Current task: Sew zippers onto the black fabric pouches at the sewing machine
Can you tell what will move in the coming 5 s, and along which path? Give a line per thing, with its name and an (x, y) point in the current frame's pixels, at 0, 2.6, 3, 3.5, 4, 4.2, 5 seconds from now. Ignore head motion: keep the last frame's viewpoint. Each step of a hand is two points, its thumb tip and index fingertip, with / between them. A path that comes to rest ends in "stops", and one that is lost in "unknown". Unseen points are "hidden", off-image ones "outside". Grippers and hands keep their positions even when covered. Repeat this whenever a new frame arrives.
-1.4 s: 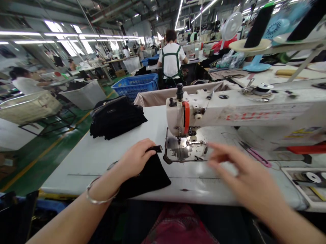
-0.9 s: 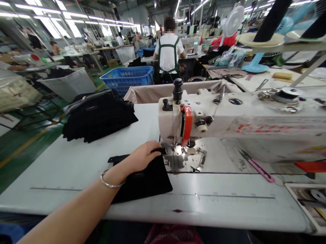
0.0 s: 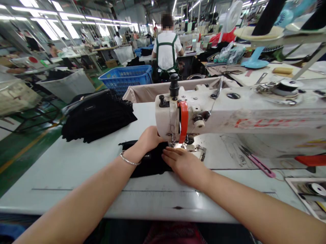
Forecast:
left hand: (168, 138)/(168, 137) (169, 157)/(178, 152) (169, 156)/(178, 151) (168, 157)/(178, 151) (174, 174)/(177, 154) (168, 174)/(174, 160) (169, 164)/(179, 161)
right hand: (170, 163)/(162, 155) (195, 162)/(191, 154) (184, 150)/(183, 149) (195, 139)/(194, 139) (198, 163)/(190, 154) (187, 153)/(192, 151) (181, 178)/(178, 178)

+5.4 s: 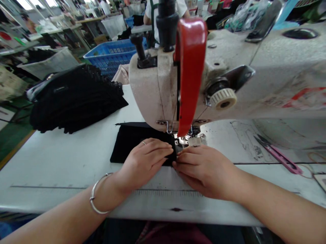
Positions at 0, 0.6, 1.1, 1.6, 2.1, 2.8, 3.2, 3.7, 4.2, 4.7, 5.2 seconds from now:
black zippered fabric pouch: (144, 144) (146, 144) (146, 143) (146, 143) (145, 143) (145, 140) (145, 140) (144, 131) (141, 122) (141, 122) (142, 169)
left hand: (167, 156)/(175, 151) (169, 164)/(175, 162) (168, 162)/(175, 161) (166, 165)/(174, 163) (167, 169)/(174, 167) (167, 160)/(175, 158) (169, 163)/(176, 161) (167, 149)/(173, 150) (165, 137)/(171, 137) (164, 137)/(171, 137) (155, 147)/(169, 140)
right hand: (181, 175)/(175, 171) (190, 173)/(186, 178) (184, 171)/(176, 169) (187, 171)/(181, 172) (186, 170)/(177, 168) (187, 166)/(178, 165) (187, 167)/(177, 164) (185, 160)/(176, 151) (182, 157)/(175, 147) (183, 157)/(176, 148) (180, 162)/(167, 148)

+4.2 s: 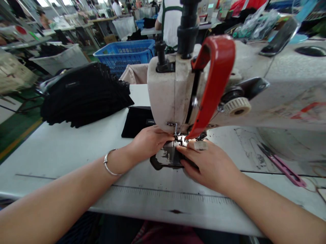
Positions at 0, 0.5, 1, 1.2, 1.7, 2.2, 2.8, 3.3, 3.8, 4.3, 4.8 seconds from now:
black zippered fabric pouch: (146, 122) (145, 122) (144, 168) (146, 172) (151, 171) (154, 168) (153, 171) (155, 171) stops
left hand: (168, 138)/(174, 139) (167, 138)/(174, 139) (158, 148)/(172, 142) (160, 149)/(174, 141) (173, 156)/(172, 155) (143, 157)/(134, 155) (123, 189)/(119, 163) (166, 221)/(178, 215) (166, 213)/(178, 209) (171, 215)/(178, 212) (170, 237)/(179, 222)
right hand: (185, 159)/(178, 149) (185, 160)/(178, 150) (181, 164)/(169, 149) (181, 166)/(171, 153) (183, 167)/(174, 153) (187, 164)/(176, 157) (183, 208)/(179, 197) (184, 226)/(175, 220) (188, 234)/(179, 227) (188, 228)/(180, 219) (186, 235)/(175, 220)

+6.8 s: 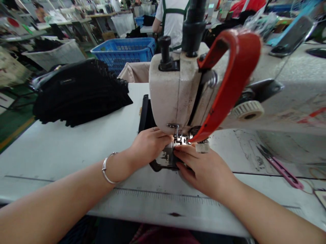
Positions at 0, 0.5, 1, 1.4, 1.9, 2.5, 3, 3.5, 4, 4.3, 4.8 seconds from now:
black zippered fabric pouch: (150, 119) (148, 171) (148, 168) (147, 161) (147, 159) (147, 160) (147, 160) (147, 158) (146, 157) (147, 146) (146, 134)
left hand: (168, 139)/(173, 141) (167, 154)/(172, 150) (163, 159)/(176, 153) (169, 170)/(180, 163) (170, 186)/(178, 171) (173, 185)/(179, 181) (171, 181)/(176, 176) (169, 181)/(177, 170) (168, 181)/(178, 169) (169, 166)/(178, 158) (169, 153)/(175, 145)
right hand: (180, 162)/(175, 155) (183, 160)/(177, 158) (186, 165)/(179, 163) (191, 162)/(179, 161) (189, 165)/(178, 163) (187, 177)/(181, 173) (190, 168)/(181, 170) (187, 172)/(179, 168) (188, 170)/(177, 166) (189, 164)/(177, 155) (190, 160)/(179, 150)

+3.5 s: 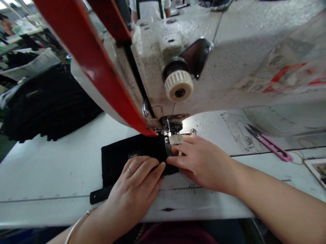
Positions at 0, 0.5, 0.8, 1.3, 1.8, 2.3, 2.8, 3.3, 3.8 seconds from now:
black zippered fabric pouch: (133, 159) (133, 158) (133, 147) (130, 135) (131, 129) (131, 134) (131, 130) stops
left hand: (160, 178)/(167, 165) (159, 178)/(168, 164) (157, 163)/(166, 153) (157, 150)/(163, 141) (155, 148)/(160, 145) (160, 147)/(163, 148) (161, 141)/(162, 141) (161, 140)/(163, 140) (160, 139)/(162, 139)
right hand: (177, 165)/(170, 163) (178, 163)/(167, 161) (179, 157)/(166, 150) (179, 152)/(167, 145) (180, 142)/(187, 146) (171, 149)/(167, 148) (172, 144)/(168, 142) stops

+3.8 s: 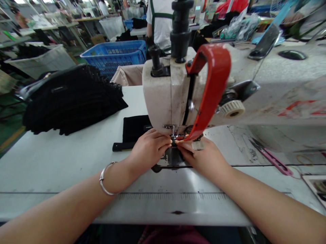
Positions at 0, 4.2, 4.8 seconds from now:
black zippered fabric pouch: (66, 89) outside (124, 207)
left hand: (171, 143)/(172, 143) (31, 112)/(51, 116) (146, 182)/(150, 175)
right hand: (182, 146)/(179, 146) (212, 179)/(204, 170) (168, 186)/(168, 181)

